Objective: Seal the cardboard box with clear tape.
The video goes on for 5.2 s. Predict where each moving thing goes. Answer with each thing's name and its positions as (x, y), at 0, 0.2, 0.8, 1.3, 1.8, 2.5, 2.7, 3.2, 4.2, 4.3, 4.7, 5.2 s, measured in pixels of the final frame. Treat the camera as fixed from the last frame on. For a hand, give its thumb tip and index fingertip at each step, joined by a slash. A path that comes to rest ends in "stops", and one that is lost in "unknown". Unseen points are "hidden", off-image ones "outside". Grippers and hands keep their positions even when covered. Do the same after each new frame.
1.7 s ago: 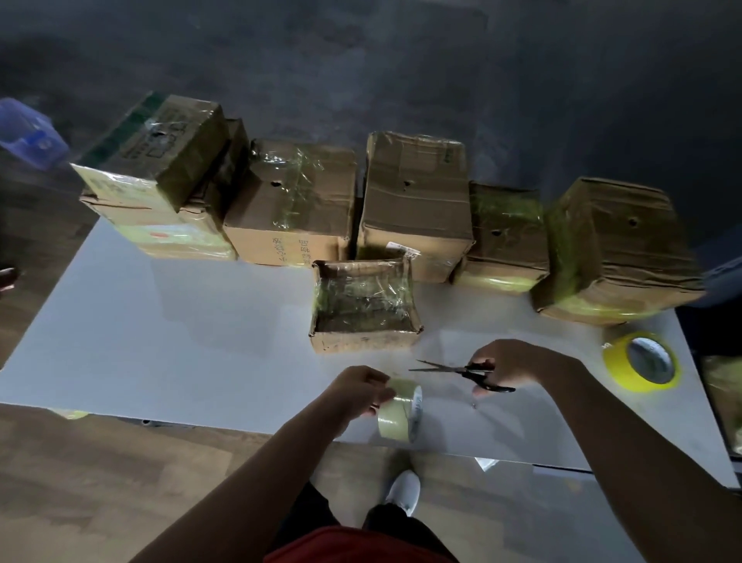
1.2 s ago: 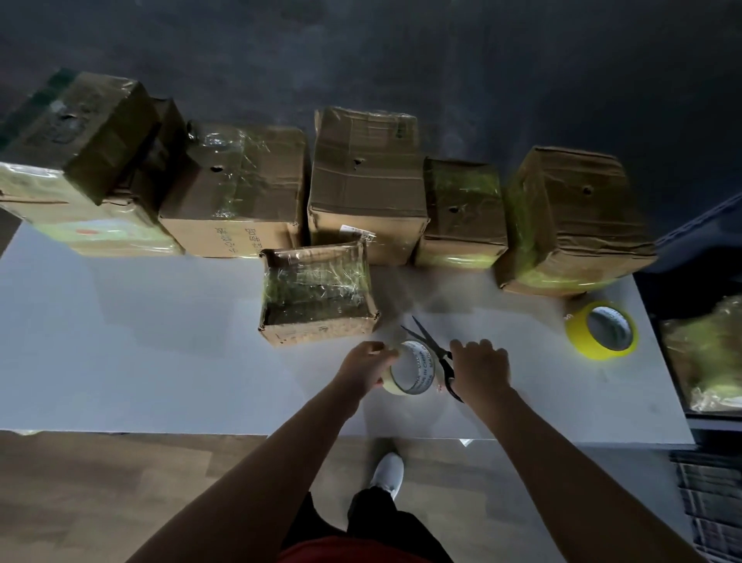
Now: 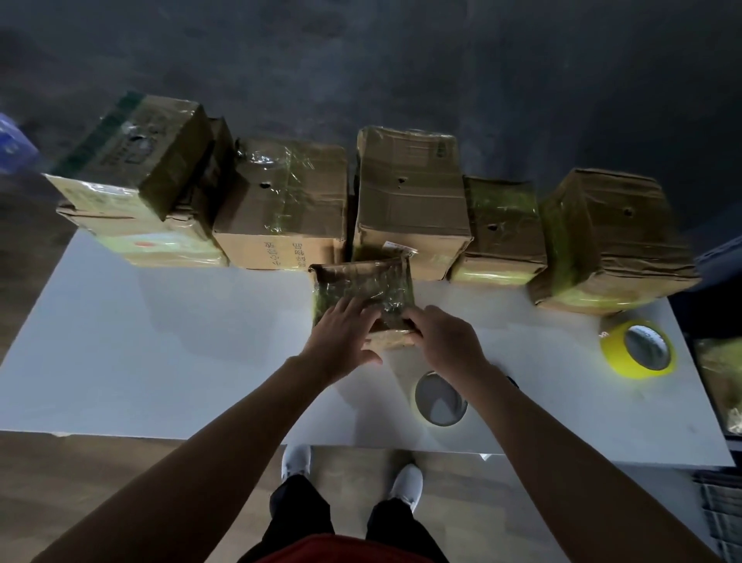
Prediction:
small taped cardboard box: (363, 300) (358, 321) (356, 319) (356, 322) (353, 320) (352, 323) (354, 322) (375, 322) (482, 324) (487, 326) (497, 337) (487, 337)
left hand: (379, 352)/(377, 312) (356, 320)/(355, 316) (336, 304)/(318, 311) (335, 311)/(326, 322) (340, 309)/(346, 325) (333, 305)/(326, 324) (330, 306)/(328, 327) (347, 308)/(360, 330) (464, 325)/(463, 329) (466, 330)/(468, 332) (467, 314)/(468, 317) (461, 317)/(465, 327)
right hand: (405, 329)/(405, 311) (400, 309)/(393, 295) (343, 300)/(389, 247) (364, 296)/(369, 312) (376, 281)/(381, 314) (367, 296)/(377, 307) (381, 291)/(375, 321) (400, 287)/(399, 306) (511, 311)/(527, 317) (514, 317)/(516, 343) (526, 320)/(536, 339) (522, 306)/(535, 336)

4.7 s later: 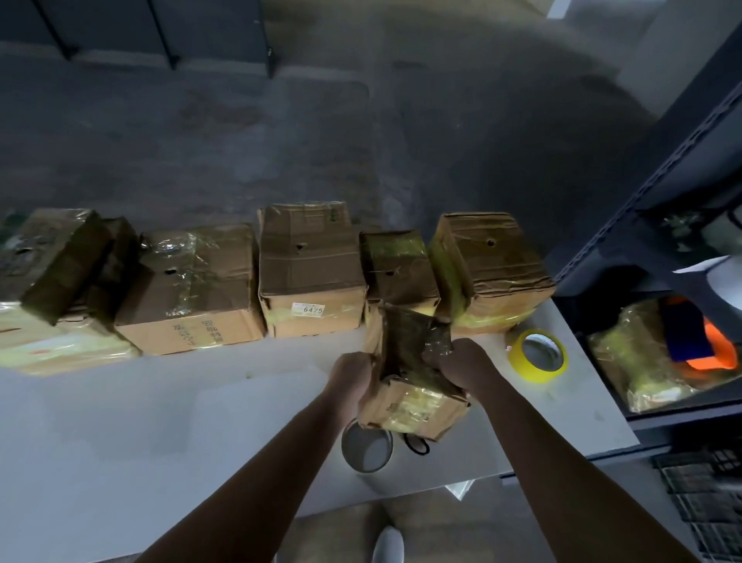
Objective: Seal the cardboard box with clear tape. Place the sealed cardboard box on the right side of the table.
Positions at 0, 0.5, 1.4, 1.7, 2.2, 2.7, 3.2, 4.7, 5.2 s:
small taped cardboard box: (412, 371) (402, 374) (201, 410) (139, 415) (104, 418) stops
large creased cardboard box: (489, 269) (489, 269) (489, 269) (489, 269) (489, 269) (489, 269) (489, 269) (337, 223) (300, 290)
left hand: (369, 357)/(375, 360) (365, 361)/(370, 369) (160, 390)/(123, 416) (73, 408)/(67, 415) (137, 357)/(135, 339) (316, 314)/(325, 309) (463, 276)/(459, 273) (311, 200)/(285, 193) (224, 214)/(236, 224)
right hand: (425, 351)/(440, 366) (418, 340)/(435, 364) (201, 381)/(222, 405) (132, 407)/(149, 410) (173, 348)/(176, 344) (343, 305)/(337, 306) (497, 263)/(489, 266) (320, 200)/(400, 148) (305, 250)/(327, 257)

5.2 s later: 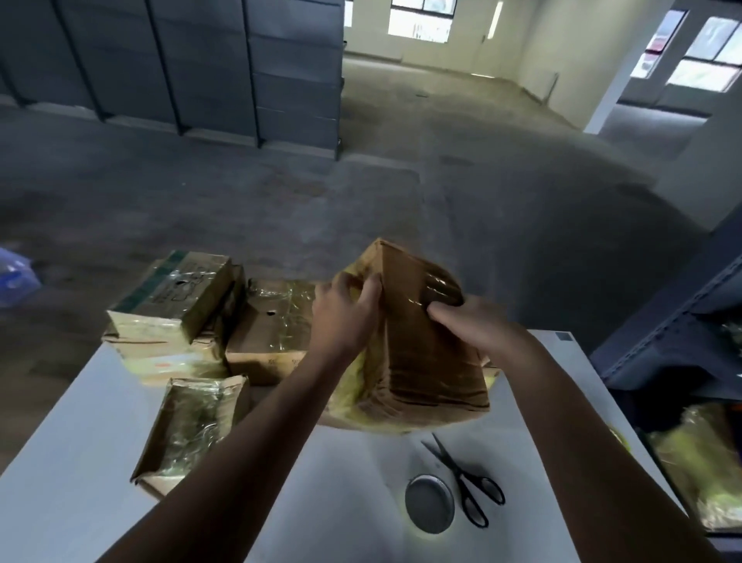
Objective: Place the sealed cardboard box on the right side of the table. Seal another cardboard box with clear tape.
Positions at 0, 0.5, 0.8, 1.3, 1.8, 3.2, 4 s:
clear tape roll: (429, 504) (429, 504) (429, 504) (429, 504) (426, 507) (383, 365) (389, 365)
large creased cardboard box: (408, 339) (364, 418) (341, 447) (353, 432) (349, 430) (354, 439) (354, 439)
left hand: (378, 274)/(369, 282) (344, 373)/(346, 367) (330, 407)/(324, 407) (351, 404)/(316, 381) (348, 405)/(312, 369) (386, 357)/(379, 370) (367, 352)/(361, 339)
right hand: (425, 307)/(432, 316) (370, 380)/(389, 381) (369, 403)/(387, 412) (404, 396)/(403, 392) (439, 487)/(442, 481) (400, 378)/(401, 360) (405, 361)/(402, 340)

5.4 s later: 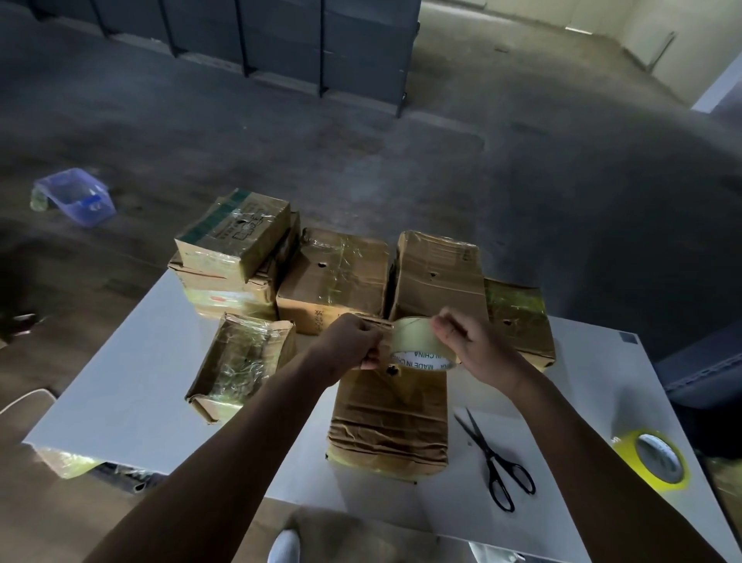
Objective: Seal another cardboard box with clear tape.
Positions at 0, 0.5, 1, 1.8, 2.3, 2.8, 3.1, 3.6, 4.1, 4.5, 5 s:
clear tape roll: (421, 344) (414, 343) (418, 358) (401, 357) (402, 359) (405, 360) (405, 360) (403, 357) (438, 370) (466, 367) (471, 374)
left hand: (382, 332)/(389, 342) (378, 333)/(387, 343) (356, 336)/(352, 343) (335, 342)/(332, 365) (350, 343)/(359, 377) (351, 355)/(349, 381) (356, 334)/(357, 360) (363, 342)/(356, 352) (401, 374)/(396, 342) (411, 397)/(391, 337) (439, 425)/(415, 355)
right hand: (436, 318)/(438, 339) (417, 316)/(423, 338) (407, 324)/(427, 350) (384, 323)/(404, 349) (389, 323)/(410, 352) (390, 325)/(409, 352) (390, 324)/(412, 349) (402, 325)/(413, 353) (419, 329)/(441, 356) (447, 337)/(463, 363) (460, 343)/(475, 366)

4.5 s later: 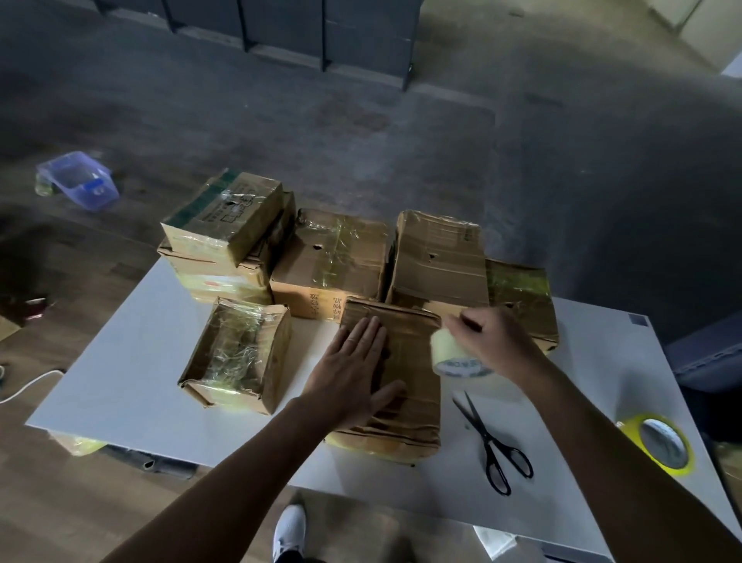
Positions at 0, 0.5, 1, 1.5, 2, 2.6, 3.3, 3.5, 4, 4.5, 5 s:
clear tape roll: (460, 353) (466, 360) (464, 392) (461, 395) (438, 379) (435, 356) (391, 354) (423, 362) (420, 364) (471, 375) (475, 375)
large creased cardboard box: (386, 380) (391, 382) (392, 381) (386, 379) (356, 377) (378, 382) (375, 388) (378, 383) (382, 384) (388, 381) (388, 381)
left hand: (403, 383)/(385, 322) (432, 412)/(410, 341) (433, 414)/(432, 350) (455, 414)/(437, 343) (415, 393)/(382, 323) (382, 378)/(359, 324) (354, 388)/(349, 339) (362, 381)/(354, 333) (406, 397)/(386, 336) (409, 399)/(408, 345) (447, 411)/(429, 352)
right hand: (441, 321)/(458, 348) (455, 328)/(471, 352) (445, 361)/(459, 382) (444, 361)/(450, 374) (423, 345)/(435, 364) (413, 321)/(435, 344) (380, 316)/(402, 347) (411, 324)/(435, 353) (418, 331)/(431, 360) (446, 338)/(476, 359) (464, 347)/(489, 369)

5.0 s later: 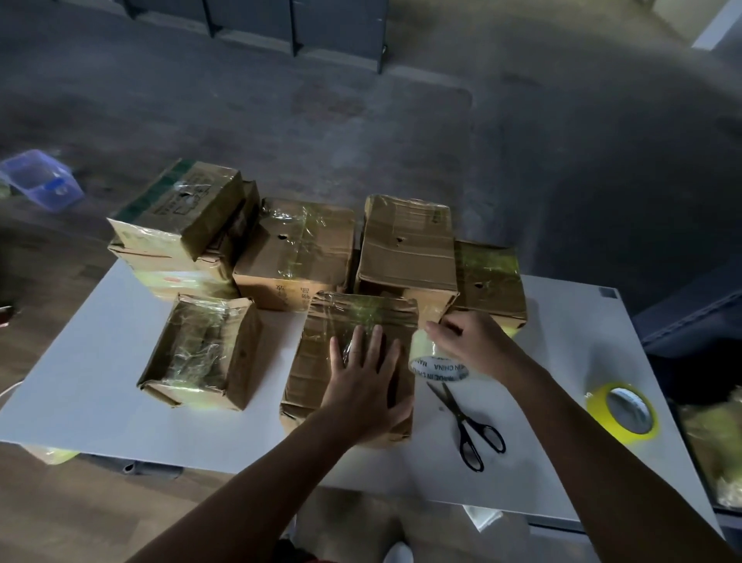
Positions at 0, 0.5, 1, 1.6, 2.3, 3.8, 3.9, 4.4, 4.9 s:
clear tape roll: (438, 356) (438, 376) (406, 336) (332, 319) (372, 322) (427, 373) (424, 372) (363, 336) (380, 346)
large creased cardboard box: (351, 368) (351, 368) (334, 354) (347, 360) (349, 356) (350, 352) (344, 355) (369, 377) (360, 376)
left hand: (412, 393)/(395, 336) (421, 393)/(392, 328) (373, 345)/(342, 301) (321, 350)/(317, 304) (359, 355)/(337, 302) (404, 370)/(372, 313) (395, 363)/(368, 311) (321, 357)/(318, 332) (319, 366)/(322, 320)
right hand: (427, 328)/(452, 349) (417, 346)/(443, 367) (389, 301)/(410, 327) (329, 285)/(337, 319) (368, 287)/(379, 320) (417, 334)/(419, 353) (415, 333)/(420, 358) (355, 302)/(370, 324) (365, 304)/(385, 334)

